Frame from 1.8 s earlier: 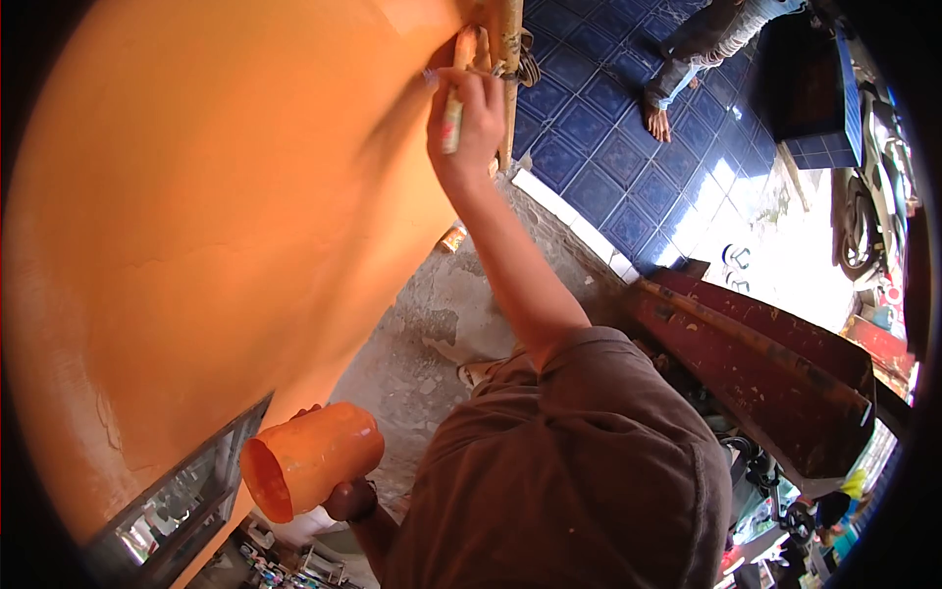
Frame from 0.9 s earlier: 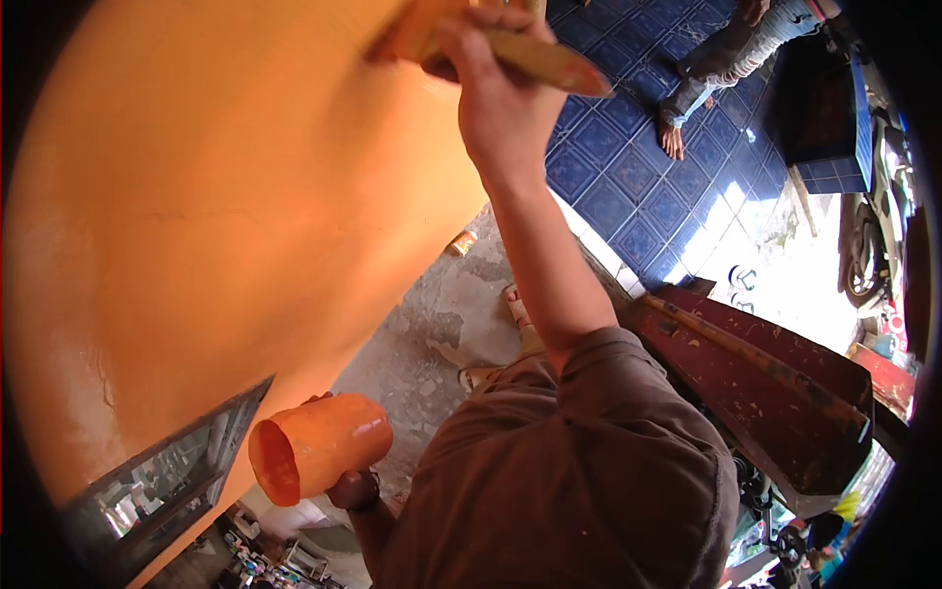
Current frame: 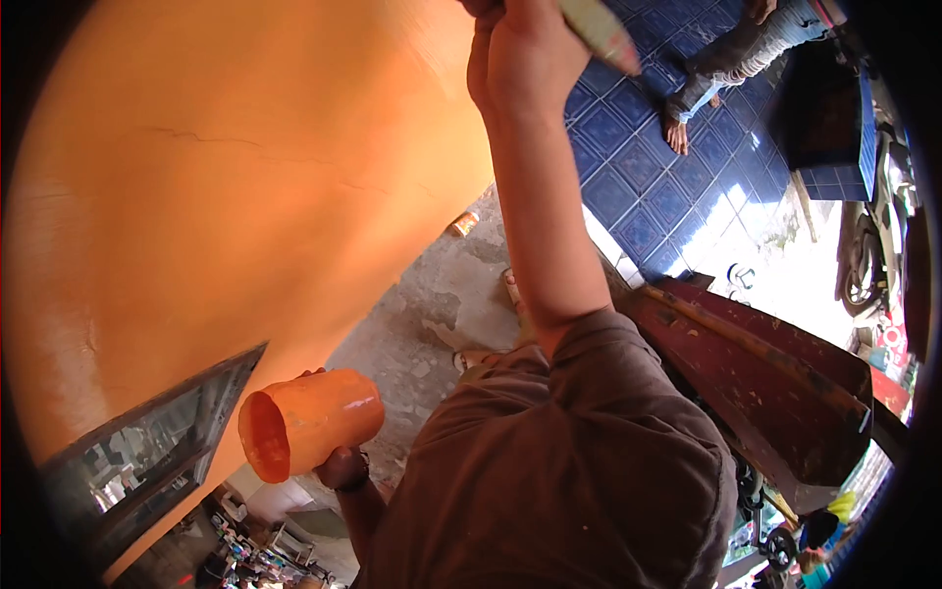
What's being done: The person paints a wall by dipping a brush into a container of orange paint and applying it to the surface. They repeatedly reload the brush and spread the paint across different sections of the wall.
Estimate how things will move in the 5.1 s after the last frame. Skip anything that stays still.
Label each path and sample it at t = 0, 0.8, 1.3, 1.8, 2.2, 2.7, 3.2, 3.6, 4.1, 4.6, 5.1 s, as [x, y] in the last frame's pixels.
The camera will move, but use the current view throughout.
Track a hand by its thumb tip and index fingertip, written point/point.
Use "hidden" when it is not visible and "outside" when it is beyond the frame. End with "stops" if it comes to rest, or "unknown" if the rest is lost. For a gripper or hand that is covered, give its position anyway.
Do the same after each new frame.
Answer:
wooden-handled paintbrush: [586, 24] outside [508, 77] [554, 10] [517, 121] [534, 105] [525, 145] [519, 113] [522, 142] [511, 101] [521, 90]
orange paint container: [311, 423] [308, 421] [320, 415] [329, 411] [342, 361] [397, 307] [408, 310] [416, 316] stops
left hand: [325, 425]/[309, 414] [330, 421]/[300, 408] [340, 415]/[303, 401] [351, 411]/[311, 391] [363, 372]/[330, 352] [411, 316]/[387, 297] [422, 317]/[388, 305] [431, 321]/[397, 309] [436, 326]/[405, 312] [433, 325]/[411, 317] [434, 322]/[403, 312]
right hand: outside outside [504, 68]/[511, 70] outside [514, 116]/[522, 117] [536, 105]/[547, 93] [524, 134]/[532, 128] [520, 108]/[530, 99] [519, 140]/[531, 127] [507, 103]/[518, 85] [519, 92]/[529, 76]

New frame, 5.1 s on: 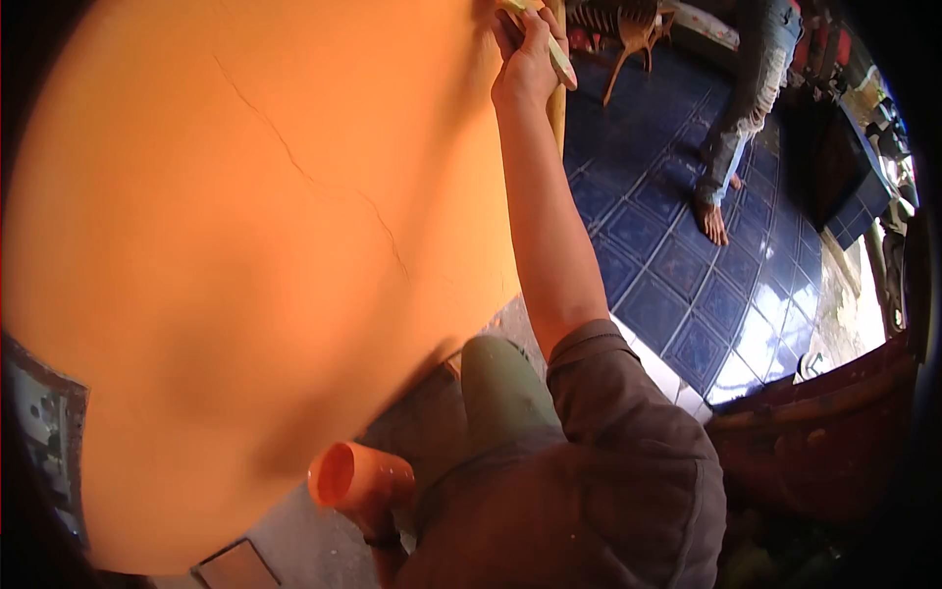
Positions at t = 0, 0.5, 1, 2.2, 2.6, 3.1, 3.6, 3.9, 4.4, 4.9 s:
wooden-handled paintbrush: [537, 29] [538, 193] [539, 206] [470, 271] [338, 444] [343, 485] [343, 495] [357, 495] [333, 453] [374, 396]
orange paint container: [361, 479] [368, 476] [372, 470] [371, 468] [370, 479] [380, 483] [365, 479] [358, 474] [378, 477] [382, 460]
left hand: [386, 488]/[337, 463] [392, 492]/[340, 463] [398, 487]/[345, 455] [408, 488]/[369, 458] [401, 492]/[347, 460] [411, 491]/[351, 464] [400, 496]/[345, 457] [393, 491]/[343, 451] [405, 494]/[354, 453] [416, 480]/[366, 437]
right hand: [535, 18]/[547, 17] [544, 180]/[548, 185] [545, 203]/[550, 194] [477, 265]/[476, 248] [342, 446]/[329, 428] [356, 488]/[337, 494] [352, 501]/[327, 495] [367, 494]/[333, 492] [329, 455]/[323, 442] [372, 373]/[364, 365]

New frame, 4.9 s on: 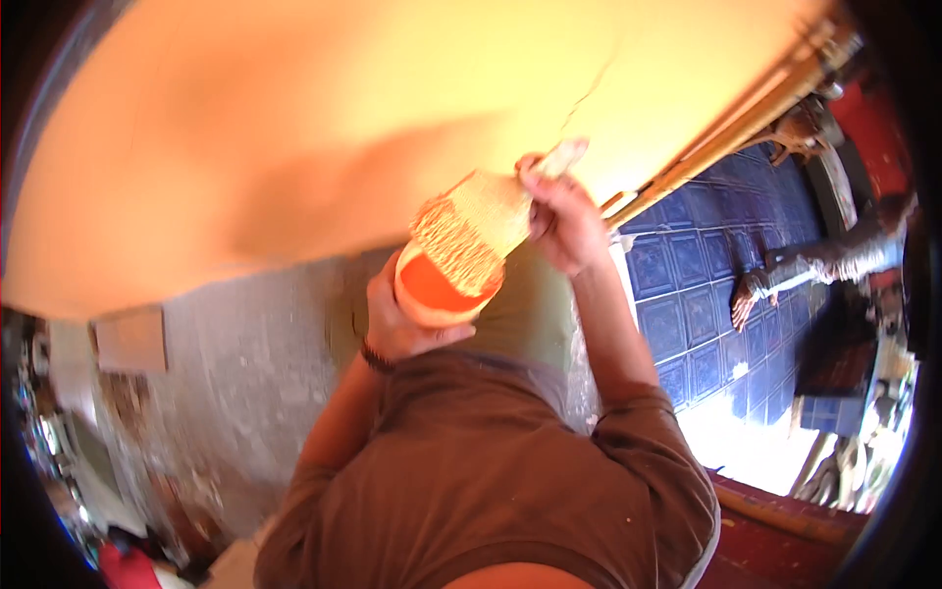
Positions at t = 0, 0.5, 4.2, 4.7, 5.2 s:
wooden-handled paintbrush: [503, 206] [828, 76] hidden [611, 207] [637, 191]
orange paint container: [445, 283] [471, 273] hidden [366, 315] [349, 322]
left hand: [471, 326]/[441, 247] [500, 317]/[476, 245] unknown
right hand: [529, 181]/[514, 170] [839, 81]/[838, 83] unknown

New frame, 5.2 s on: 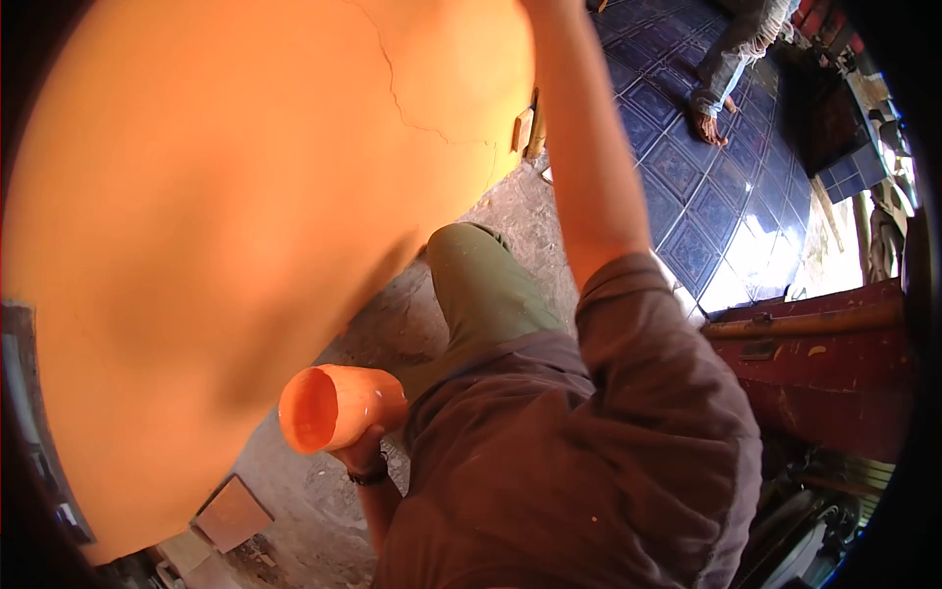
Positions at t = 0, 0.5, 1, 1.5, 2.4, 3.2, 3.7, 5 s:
wooden-handled paintbrush: [518, 110] [532, 81] [547, 131] [552, 112] [551, 61] [532, 111] [549, 91] [514, 147]
orange paint container: [341, 408] [345, 395] [351, 385] [358, 384] [361, 383] [372, 371] [368, 369] [362, 389]
left hand: [374, 424]/[314, 389] [368, 411]/[324, 376] [380, 399]/[322, 369] [385, 399]/[330, 368] [395, 399]/[335, 362] [411, 387]/[350, 347] [406, 387]/[344, 342] [389, 404]/[342, 370]
right hand: outside [540, 62]/[549, 73] [548, 120]/[552, 120] [551, 100]/[551, 100] [552, 51]/[553, 53] [536, 104]/[538, 102] [549, 88]/[552, 89] [510, 128]/[512, 129]

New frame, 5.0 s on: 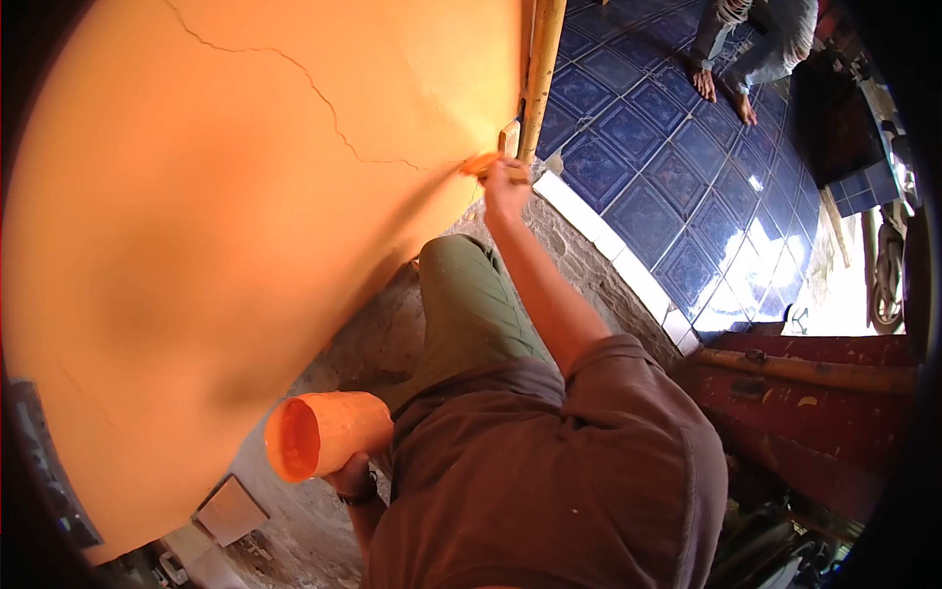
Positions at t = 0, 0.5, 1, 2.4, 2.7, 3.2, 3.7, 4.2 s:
wooden-handled paintbrush: [493, 169] [465, 141] [486, 210] [316, 299] [256, 419] [289, 476] [277, 487] [303, 494]
orange paint container: [328, 434] [331, 434] [333, 432] [322, 445] [326, 443] [340, 449] [325, 461] [307, 460]
left hand: [353, 451]/[311, 414] [364, 458]/[311, 410] [365, 449]/[312, 407] [363, 464]/[299, 430] [363, 460]/[300, 428] [370, 455]/[305, 437] [363, 472]/[293, 446] [348, 479]/[287, 439]
right hand: [489, 149]/[491, 149] [476, 134]/[478, 131] [483, 193]/[490, 190] [318, 290]/[308, 253] [256, 420]/[234, 389] [302, 487]/[292, 482] [295, 501]/[279, 495] [307, 488]/[276, 492]

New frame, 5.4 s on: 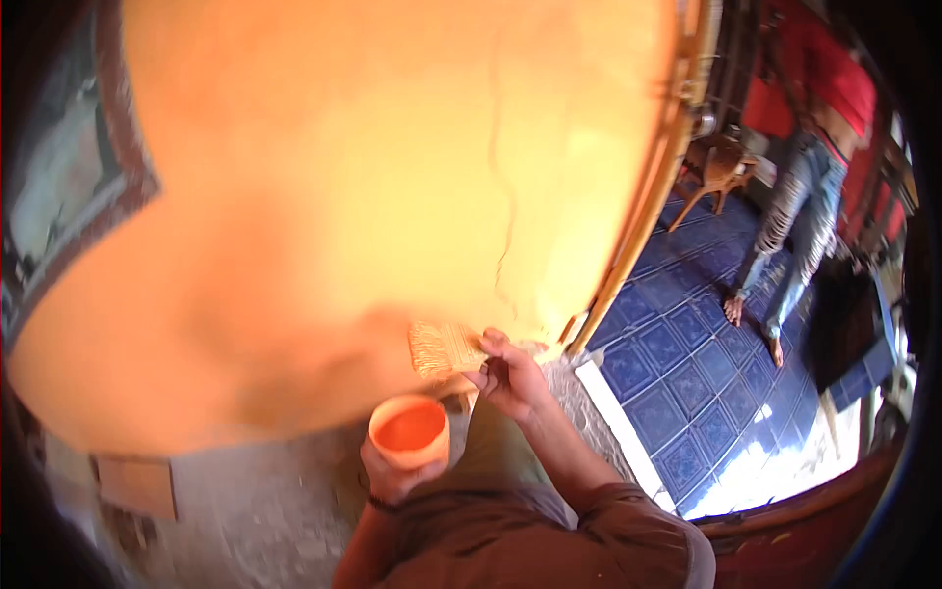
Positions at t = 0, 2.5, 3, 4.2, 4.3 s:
wooden-handled paintbrush: [471, 349] hidden [552, 288] [550, 122] [549, 107]
orange paint container: [409, 433] [339, 485] [319, 483] [343, 482] [342, 482]
left hand: [444, 460]/[412, 411] [362, 513]/[324, 462] [339, 513]/[303, 457] [361, 507]/[322, 463] [363, 505]/[325, 460]
right hand: [493, 333]/[483, 325] [579, 199]/[583, 195] [564, 281]/[559, 286] [548, 8]/[551, 10] [542, 97]/[554, 100]

